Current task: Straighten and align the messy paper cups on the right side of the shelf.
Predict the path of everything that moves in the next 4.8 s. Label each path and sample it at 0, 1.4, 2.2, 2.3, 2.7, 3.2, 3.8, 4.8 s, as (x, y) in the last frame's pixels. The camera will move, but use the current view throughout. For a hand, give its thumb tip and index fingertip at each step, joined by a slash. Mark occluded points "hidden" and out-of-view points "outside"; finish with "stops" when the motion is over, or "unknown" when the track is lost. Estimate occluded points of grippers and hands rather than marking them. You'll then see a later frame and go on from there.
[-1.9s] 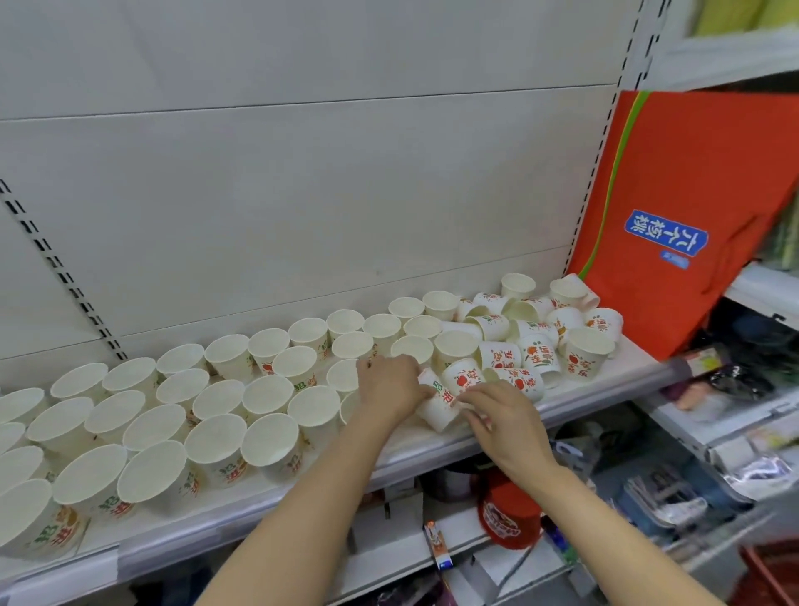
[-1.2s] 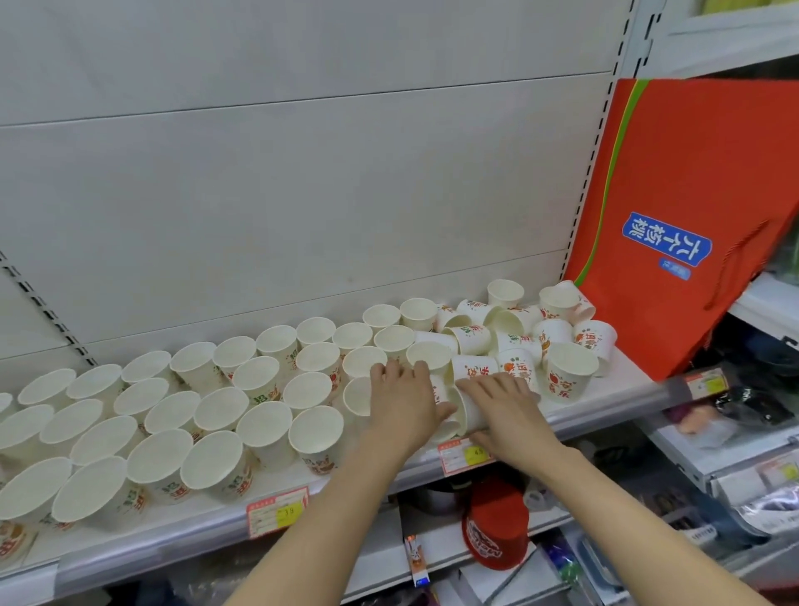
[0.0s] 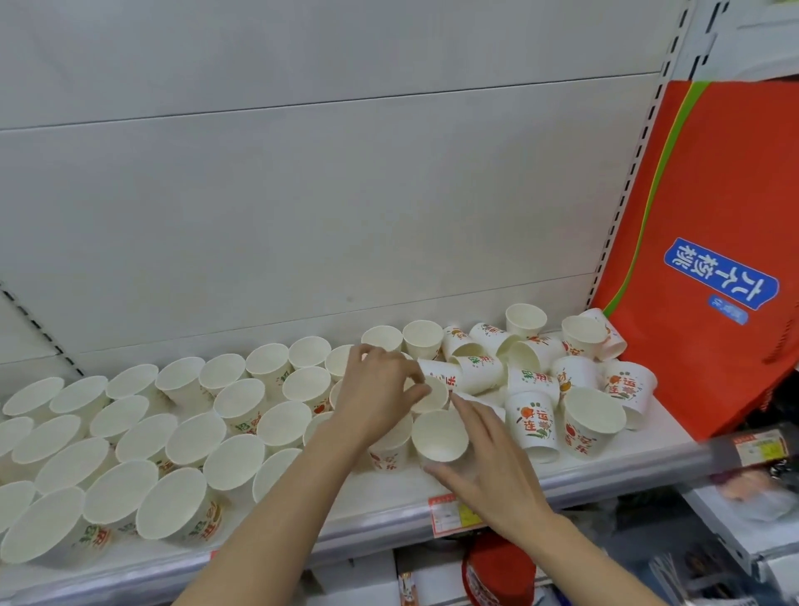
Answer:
white printed paper cup: (604, 334) (604, 334) (604, 334) (604, 334) (604, 334) (599, 325) (597, 336) (596, 318)
white printed paper cup: hidden hidden (525, 362) (525, 362) (536, 359) (551, 355) (539, 348) (539, 343)
white printed paper cup: (459, 341) (459, 341) (497, 339) (496, 339) (492, 340) (459, 343) stops
left hand: (430, 375)/(418, 373) (441, 328)/(438, 328) (453, 319)/(461, 323) (450, 320)/(455, 323) (480, 315)/(482, 313) (536, 346)/(543, 334) (536, 322)/(536, 314) (521, 366)/(507, 367)
right hand: (431, 456)/(453, 391) (486, 370)/(488, 363) (535, 348)/(525, 344) (529, 345)/(525, 342) (507, 315)/(504, 318) (608, 339)/(601, 312) (587, 316)/(586, 311) (629, 337)/(630, 327)

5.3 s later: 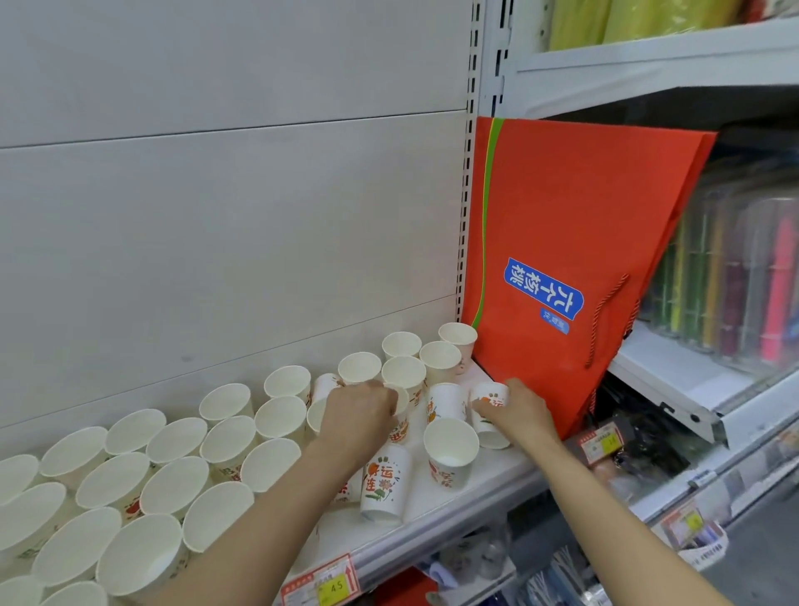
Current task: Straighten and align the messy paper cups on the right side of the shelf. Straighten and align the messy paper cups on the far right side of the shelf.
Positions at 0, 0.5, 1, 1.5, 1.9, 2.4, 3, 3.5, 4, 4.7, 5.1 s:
white printed paper cup: (489, 412) (483, 375) stops
white printed paper cup: (451, 452) (451, 452) (449, 455) (488, 409) stops
white printed paper cup: (385, 482) (385, 482) (385, 482) (385, 482) (392, 478) (397, 480) (437, 445) (440, 444) (409, 456) (391, 464) (388, 464)
white printed paper cup: (348, 487) (348, 487) (348, 487) (348, 487) (348, 487) (348, 487) (352, 465) (367, 466) (332, 479) stops
left hand: (398, 401)/(389, 396) (445, 394)/(445, 366) (447, 394)/(444, 390) (390, 404)/(393, 390) (397, 501)/(397, 427) (393, 486)/(377, 435) (363, 457)/(326, 434) (373, 470)/(377, 418) (348, 434)/(345, 400) (330, 378)/(338, 372) (331, 387)/(339, 372)
right hand: (475, 401)/(499, 390) (476, 385)/(499, 345) (462, 477)/(467, 462) (498, 428)/(498, 426) (479, 428)/(478, 409) (415, 464)/(415, 455) (456, 465)/(449, 461) (447, 456)/(438, 445) (418, 474)/(407, 465) (403, 482)/(392, 475) (402, 478)/(395, 475)

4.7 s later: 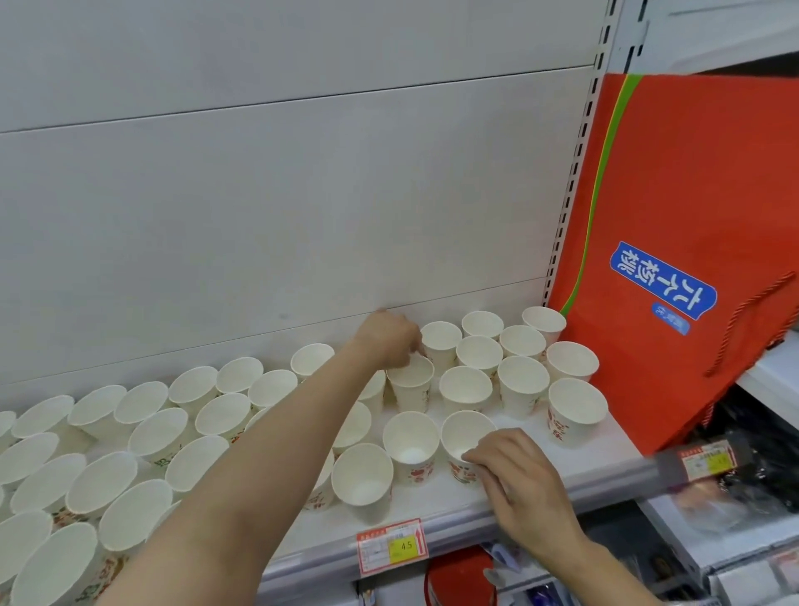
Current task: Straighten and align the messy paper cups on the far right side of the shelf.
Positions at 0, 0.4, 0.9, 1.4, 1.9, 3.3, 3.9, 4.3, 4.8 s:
white printed paper cup: (522, 342) (522, 342) (522, 342) (522, 342) (485, 353) stops
white printed paper cup: (572, 362) (572, 362) (572, 362) (570, 359) (524, 372) (532, 373) stops
white printed paper cup: (522, 384) (522, 384) (522, 384) (522, 384) (480, 390) (491, 405) stops
white printed paper cup: (576, 410) (576, 410) (576, 410) (572, 411) (522, 425) (539, 424) (545, 427) (536, 422) (539, 424)
white printed paper cup: (467, 444) (464, 443) (466, 447) (466, 447) (462, 467) stops
left hand: (408, 350)/(415, 344) (408, 359)/(416, 345) (389, 328)/(399, 333) (534, 407)/(526, 363) (496, 416)/(478, 378) (442, 516)/(381, 456) (398, 530)/(346, 465) (451, 497)/(440, 463) (489, 385)/(482, 369)
right hand: (478, 463)/(468, 454) (479, 459)/(471, 455) (490, 455)/(489, 418) (559, 361)/(567, 331) (506, 383)/(516, 349) (530, 389)/(533, 355) (567, 440)/(563, 405) (552, 463)/(545, 429) (588, 403)/(579, 390)

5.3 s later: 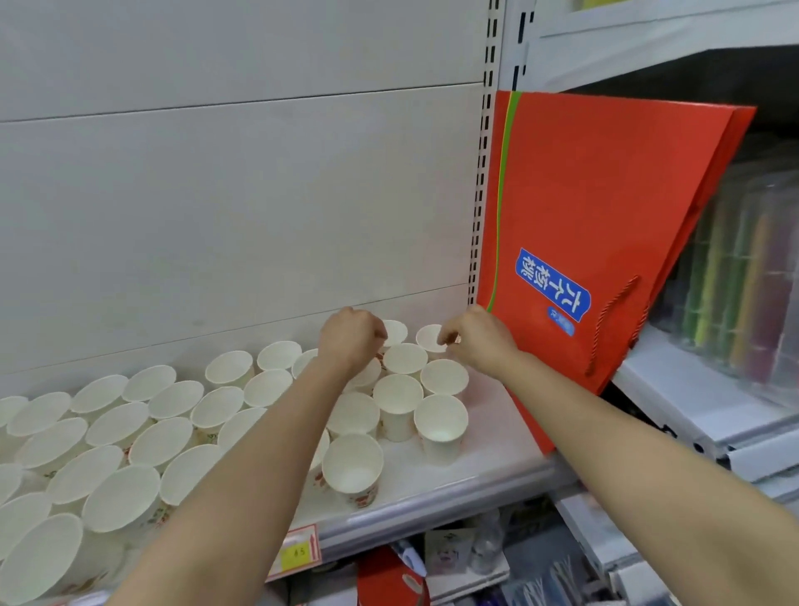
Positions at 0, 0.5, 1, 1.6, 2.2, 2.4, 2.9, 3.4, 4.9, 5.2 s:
white printed paper cup: (433, 340) (438, 335) (459, 333) (465, 323) stops
white printed paper cup: (392, 334) (395, 335) (430, 332) (426, 327) stops
white printed paper cup: (404, 360) (404, 360) (404, 360) (414, 362) (438, 363) (442, 363) (445, 363) (445, 363) (446, 348) (446, 348)
white printed paper cup: (444, 379) (444, 379) (444, 379) (444, 379) (480, 362) (482, 365) (476, 362) (482, 357) (487, 347) (487, 347)
white printed paper cup: (398, 404) (398, 404) (398, 404) (398, 404) (398, 404) (398, 404) (398, 404) (398, 404) (456, 393) (455, 391)
white printed paper cup: (441, 427) (441, 427) (441, 427) (441, 427) (441, 427) (441, 427) (441, 427) (441, 427) (503, 390) (500, 384)
left hand: (374, 333)/(386, 334) (386, 346)/(389, 341) (420, 332)/(422, 330) (394, 354)/(405, 353) (428, 359)/(432, 360) (431, 364)/(432, 363) (442, 362)/(443, 362) (439, 363)/(440, 360) (452, 396)/(451, 392) (447, 390)/(444, 378)
right hand: (450, 345)/(438, 340) (459, 334)/(448, 333) (477, 328)/(464, 326) (479, 354)/(461, 349) (500, 365)/(486, 363) (506, 359)/(485, 355) (479, 358)/(484, 357) (504, 351)/(495, 347) (515, 388)/(509, 392) (499, 385)/(498, 377)

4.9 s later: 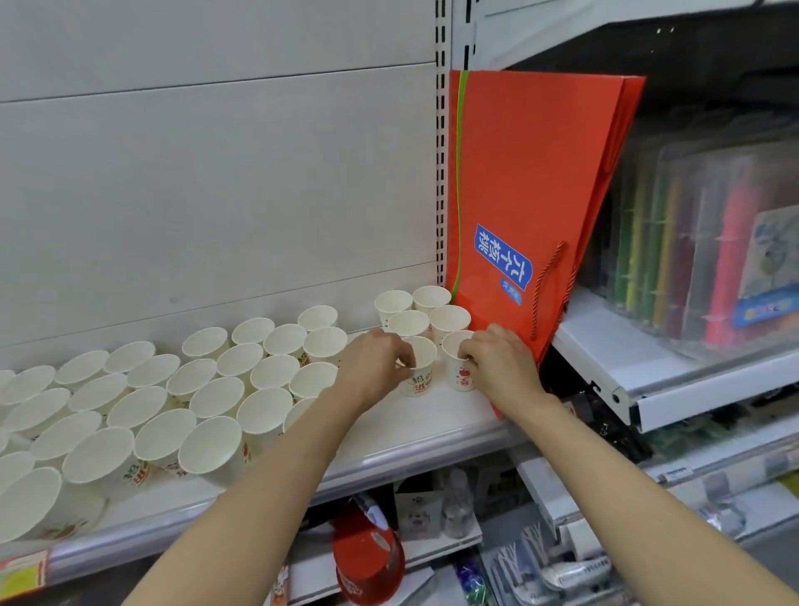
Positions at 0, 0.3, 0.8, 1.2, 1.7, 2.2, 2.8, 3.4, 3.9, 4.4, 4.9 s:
white printed paper cup: (315, 381) (315, 381) (315, 381) (315, 381) (315, 381) (315, 381) (315, 381) (315, 381) (315, 381) (328, 372) (329, 349)
white printed paper cup: (275, 374) (275, 374) (275, 374) (275, 374) (275, 374) (275, 374) (275, 374) (275, 374) (275, 373) (284, 370) (290, 359)
white printed paper cup: (326, 345) (326, 345) (322, 344) (334, 344) (357, 353) (362, 341) (366, 342) stops
white printed paper cup: (317, 319) (317, 319) (317, 319) (325, 320) (360, 313) stops
white printed paper cup: (286, 341) (286, 341) (286, 341) (286, 341) (286, 341) (286, 341) (292, 338) (319, 328) (316, 322) stops
white printed paper cup: (252, 331) (252, 331) (252, 331) (252, 331) (252, 331) (254, 331) (256, 330) (285, 332) (273, 330) stops
left hand: (411, 365)/(411, 362) (405, 359)/(404, 348) (290, 315)/(295, 316) (335, 318)/(323, 319) (361, 324)/(358, 320) (295, 326)/(288, 326) (260, 327)/(255, 326) (280, 341)/(283, 337) (262, 355)/(267, 353) (270, 376)/(274, 374) (290, 362)/(288, 353)
right hand: (470, 356)/(465, 360) (455, 353)/(454, 346) (352, 349)/(337, 341) (360, 360)/(355, 357) (377, 366)/(370, 363) (365, 347)/(366, 343) (315, 336)/(310, 340) (334, 326)/(327, 328) (327, 362)/(321, 358) (339, 385)/(336, 381) (345, 346)/(339, 351)

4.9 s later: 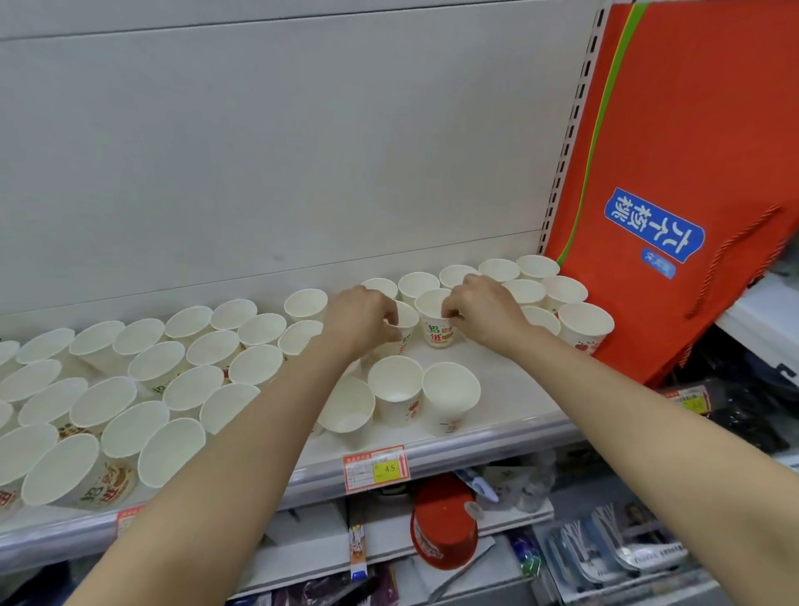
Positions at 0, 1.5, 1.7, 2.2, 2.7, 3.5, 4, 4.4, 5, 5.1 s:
white printed paper cup: (451, 395) (492, 369) (498, 369) (581, 367) (606, 363) (600, 369) (610, 367) stops
white printed paper cup: (396, 387) (441, 371) (445, 367) (499, 377) (557, 368) (561, 371) (561, 371) (561, 371) (561, 371) hidden
white printed paper cup: (346, 409) (346, 409) (346, 409) (346, 409) (346, 409) (346, 409) (346, 409) (382, 389) (476, 357) (478, 359)
white printed paper cup: hidden (296, 401) (296, 401) (296, 401) (296, 401) (296, 401) (300, 398) (341, 369) (406, 364) (416, 363)
left hand: (401, 328)/(396, 318) (443, 382)/(439, 371) (450, 375)/(447, 371) (503, 381)/(498, 380) (562, 378)/(554, 374) (498, 381)/(491, 357) (306, 408)/(303, 399) (341, 367)/(334, 362) (409, 381)/(406, 367) (400, 383)/(404, 357)
right hand: (457, 315)/(449, 320) (498, 393)/(496, 379) (515, 389)/(511, 380) (594, 386)/(591, 375) (627, 384)/(620, 377) (584, 377)/(587, 367) (404, 413)/(402, 403) (402, 404)/(403, 396) (483, 369)/(482, 365) (491, 367)/(489, 360)

